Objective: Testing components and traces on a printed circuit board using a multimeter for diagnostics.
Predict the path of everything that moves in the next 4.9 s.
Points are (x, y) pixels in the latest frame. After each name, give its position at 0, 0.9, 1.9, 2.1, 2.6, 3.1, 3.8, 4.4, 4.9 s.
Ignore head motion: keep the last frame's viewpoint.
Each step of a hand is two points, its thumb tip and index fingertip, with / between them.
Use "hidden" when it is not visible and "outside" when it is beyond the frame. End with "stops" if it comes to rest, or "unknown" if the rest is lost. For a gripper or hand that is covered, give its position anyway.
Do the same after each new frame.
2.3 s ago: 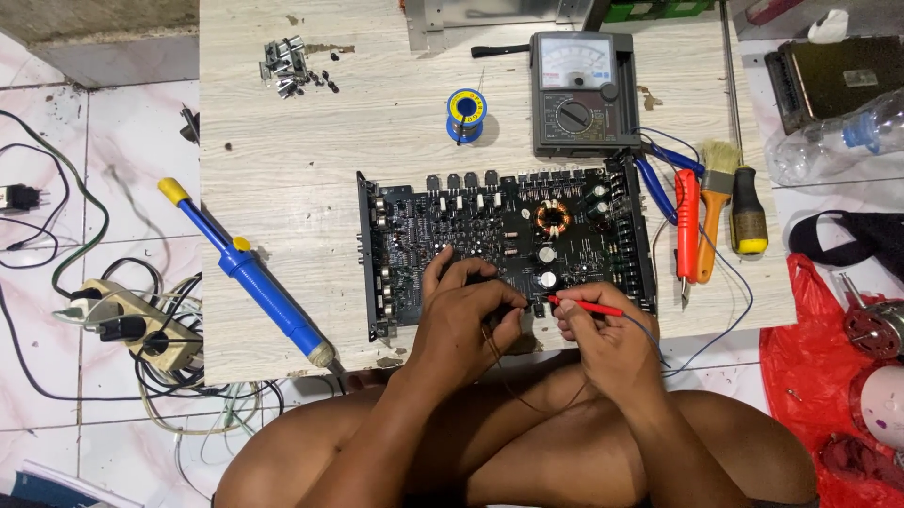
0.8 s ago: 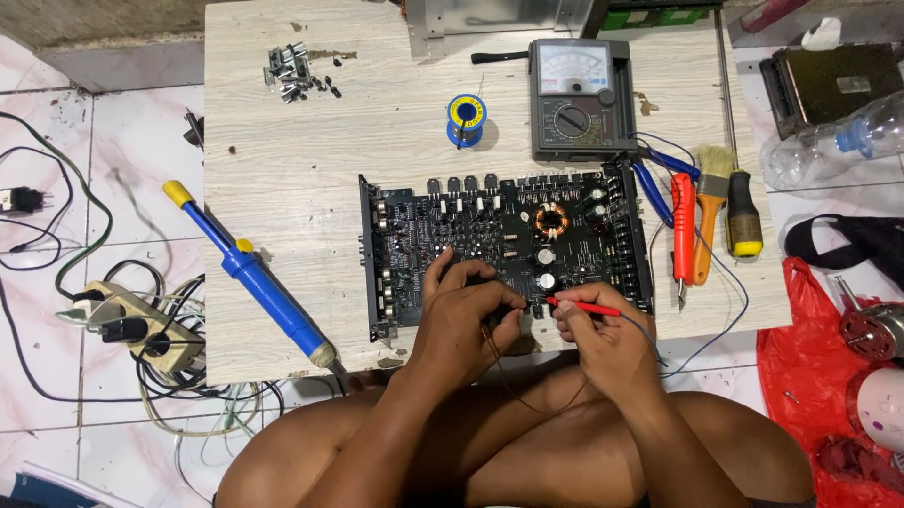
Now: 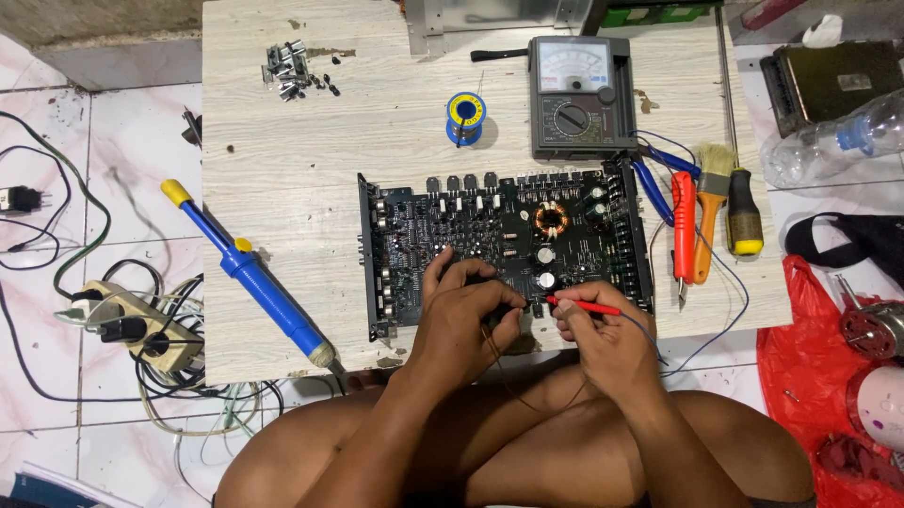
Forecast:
red multimeter probe: (588, 306) (624, 302) (602, 309) stops
left hand: (514, 309)/(516, 305) (518, 309)/(520, 305) (530, 312)/(532, 306) stops
right hand: (558, 307)/(550, 300) (602, 295)/(595, 290) (579, 306)/(573, 303) (579, 308)/(574, 303) (579, 305)/(572, 302) stops

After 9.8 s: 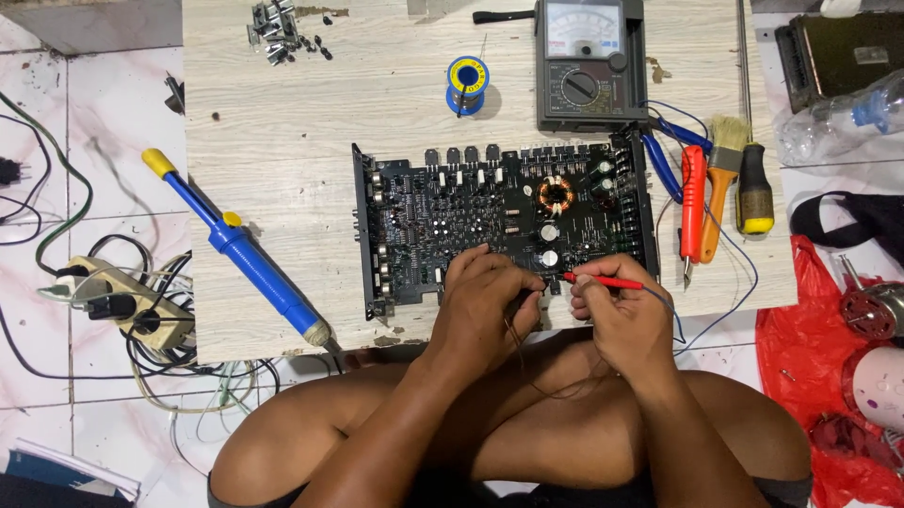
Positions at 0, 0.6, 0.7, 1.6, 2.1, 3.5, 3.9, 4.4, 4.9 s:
red multimeter probe: (606, 281) (647, 282) (664, 289) (686, 303) (677, 297) (693, 279) (690, 271) (690, 270) (705, 299)
black multimeter probe: hidden hidden hidden (402, 337) (361, 337) (351, 286) (339, 276) (347, 266) (359, 284)
left hand: (535, 294)/(537, 288) (537, 295)/(537, 289) (534, 299)/(538, 293) (413, 318)/(419, 312) (372, 326)/(373, 313) (365, 281)/(359, 260) (357, 265)/(346, 239) (362, 270)/(343, 237) (374, 277)/(353, 256)
right hand: (583, 282)/(574, 276) (624, 274)/(620, 268) (642, 278)/(637, 270) (665, 294)/(663, 284) (665, 289)/(663, 276) (674, 272)/(673, 255) (639, 271)/(677, 240) (644, 262)/(679, 241) (656, 286)/(694, 270)

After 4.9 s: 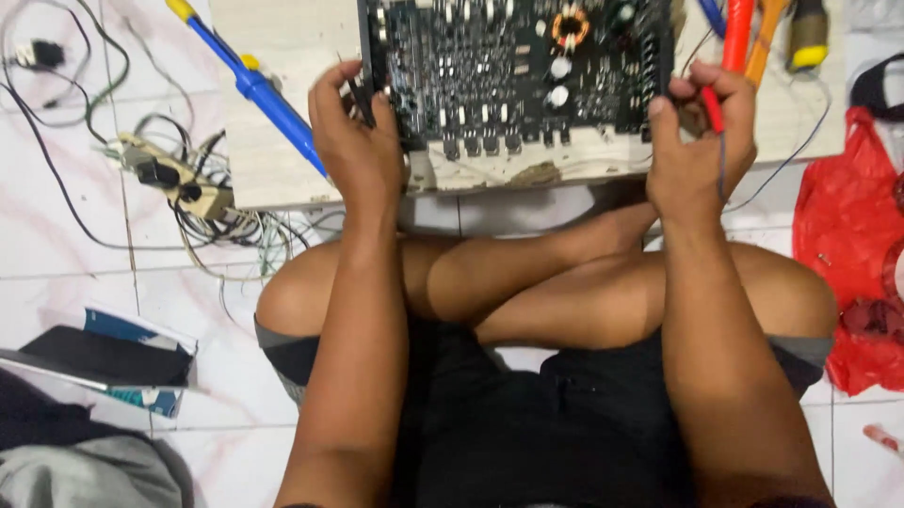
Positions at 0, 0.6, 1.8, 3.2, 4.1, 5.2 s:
red multimeter probe: (710, 107) (766, 88) (681, 21) (552, 28) (554, 38) (474, 32)
black multimeter probe: (362, 102) (348, 96) (342, 33) (366, 20) (370, 31) (378, 28)
black amplifier circuit board: (517, 68) (508, 73) (501, 97) (513, 96) (516, 111) (516, 111)
left hand: (377, 101)/(353, 63) (358, 74)/(349, 47) (353, 54)/(332, 4) (391, 6)/outside (391, 22)/(385, 7) (395, 24)/(396, 20)
right hand: (661, 105)/(699, 71) (763, 62)/(737, 45) (629, 39)/(663, 1) (539, 40)/(534, 24) (557, 45)/(552, 28) (477, 43)/(468, 28)

